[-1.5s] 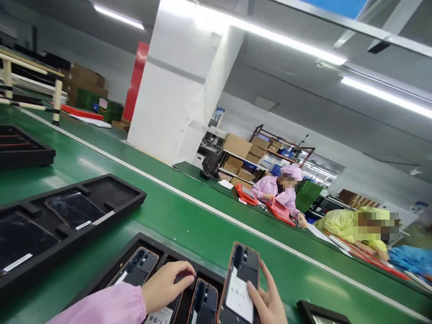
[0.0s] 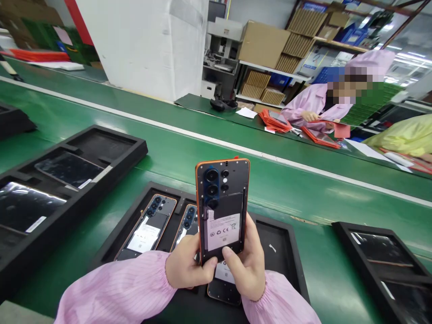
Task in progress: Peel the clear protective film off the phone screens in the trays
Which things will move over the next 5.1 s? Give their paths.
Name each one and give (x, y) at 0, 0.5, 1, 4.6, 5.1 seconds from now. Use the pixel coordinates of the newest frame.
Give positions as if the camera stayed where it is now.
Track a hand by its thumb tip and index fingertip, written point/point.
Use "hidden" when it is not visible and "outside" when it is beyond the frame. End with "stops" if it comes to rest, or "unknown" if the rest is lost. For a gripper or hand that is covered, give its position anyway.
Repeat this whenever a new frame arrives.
orange-edged smartphone: (222, 211) (222, 212) (222, 216) hidden (229, 227)
left hand: (214, 256)/(226, 233) (220, 248)/(227, 218) (219, 250)/(224, 225) unknown
right hand: (225, 244)/(241, 208) (223, 245)/(240, 200) (214, 255)/(241, 208) outside (250, 283)/(244, 281)

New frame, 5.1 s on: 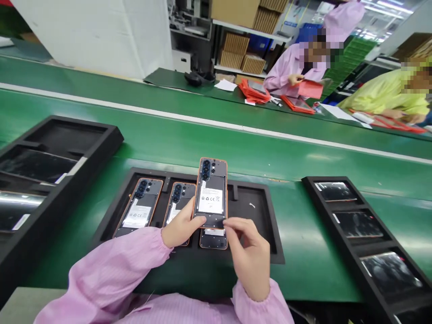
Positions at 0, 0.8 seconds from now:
orange-edged smartphone: (211, 193) (207, 185)
right hand: (228, 227)/(223, 227) (213, 216)/(209, 213)

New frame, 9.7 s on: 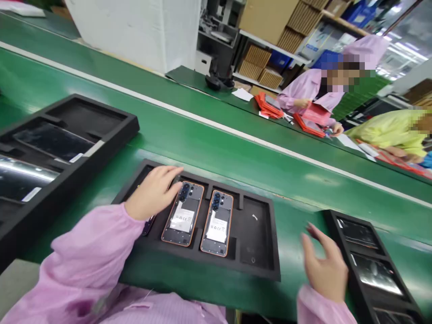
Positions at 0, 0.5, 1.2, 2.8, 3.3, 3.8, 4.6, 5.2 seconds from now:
set of three orange-edged smartphones: (184, 213) (184, 213) (197, 204) (198, 194) (214, 211) (211, 218) (201, 213) (206, 226)
left hand: (180, 181)/(183, 169) (160, 175)/(154, 161) (169, 164)/(166, 157) (212, 157)/(211, 152) (213, 238)/(227, 180) (212, 235)/(219, 194) (206, 259)/(205, 187) (212, 266)/(211, 194)
right hand: (287, 225)/(288, 215) (211, 208)/(228, 193) (193, 190)/(214, 175) (192, 194)/(215, 157) (209, 186)/(198, 186) unknown

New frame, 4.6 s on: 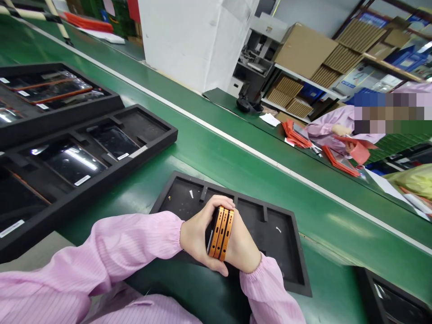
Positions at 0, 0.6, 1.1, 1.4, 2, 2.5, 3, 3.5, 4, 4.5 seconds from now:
set of three orange-edged smartphones: (220, 234) (223, 248) (221, 244) (221, 245) (222, 245) (224, 248) (224, 246) (220, 264) (211, 203) (211, 245)
left hand: (222, 289)/(232, 209) (229, 299)/(238, 218) (227, 301)/(236, 216) (227, 302)/(235, 218) (229, 300)/(236, 218) (230, 304)/(238, 220) (228, 304)/(238, 218) outside/(239, 239) (212, 232)/(228, 190) (205, 299)/(228, 235)
right hand: (204, 240)/(215, 207) (201, 244)/(212, 211) (197, 247)/(209, 214) (199, 245)/(208, 219) (200, 247)/(211, 217) (200, 248)/(210, 215) (202, 244)/(211, 219) (200, 250)/(205, 227) (195, 224)/(215, 201) (211, 227)/(219, 207)

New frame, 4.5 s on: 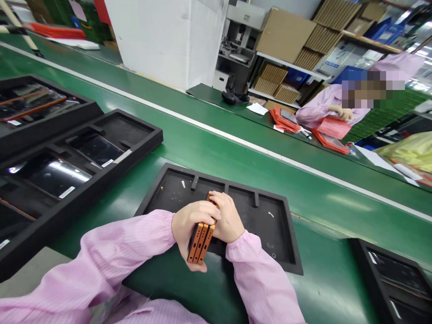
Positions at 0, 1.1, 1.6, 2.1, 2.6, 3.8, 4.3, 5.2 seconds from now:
set of three orange-edged smartphones: (202, 236) (201, 226) (211, 210) (214, 211) (215, 211) (213, 214) (213, 215) (213, 221)
left hand: (199, 287)/(214, 223) (204, 213)/(215, 184) (220, 223)/(217, 182) (213, 192)/(218, 188) (212, 193)/(214, 186) (215, 209)/(223, 177) (214, 210)/(224, 177) (215, 204)/(223, 183)
right hand: (203, 219)/(208, 198) (212, 211)/(209, 208) (226, 193)/(236, 173) (216, 183)/(219, 179) (218, 185)/(219, 179) (221, 208)/(228, 180) (220, 210)/(228, 180) (217, 205)/(228, 187)

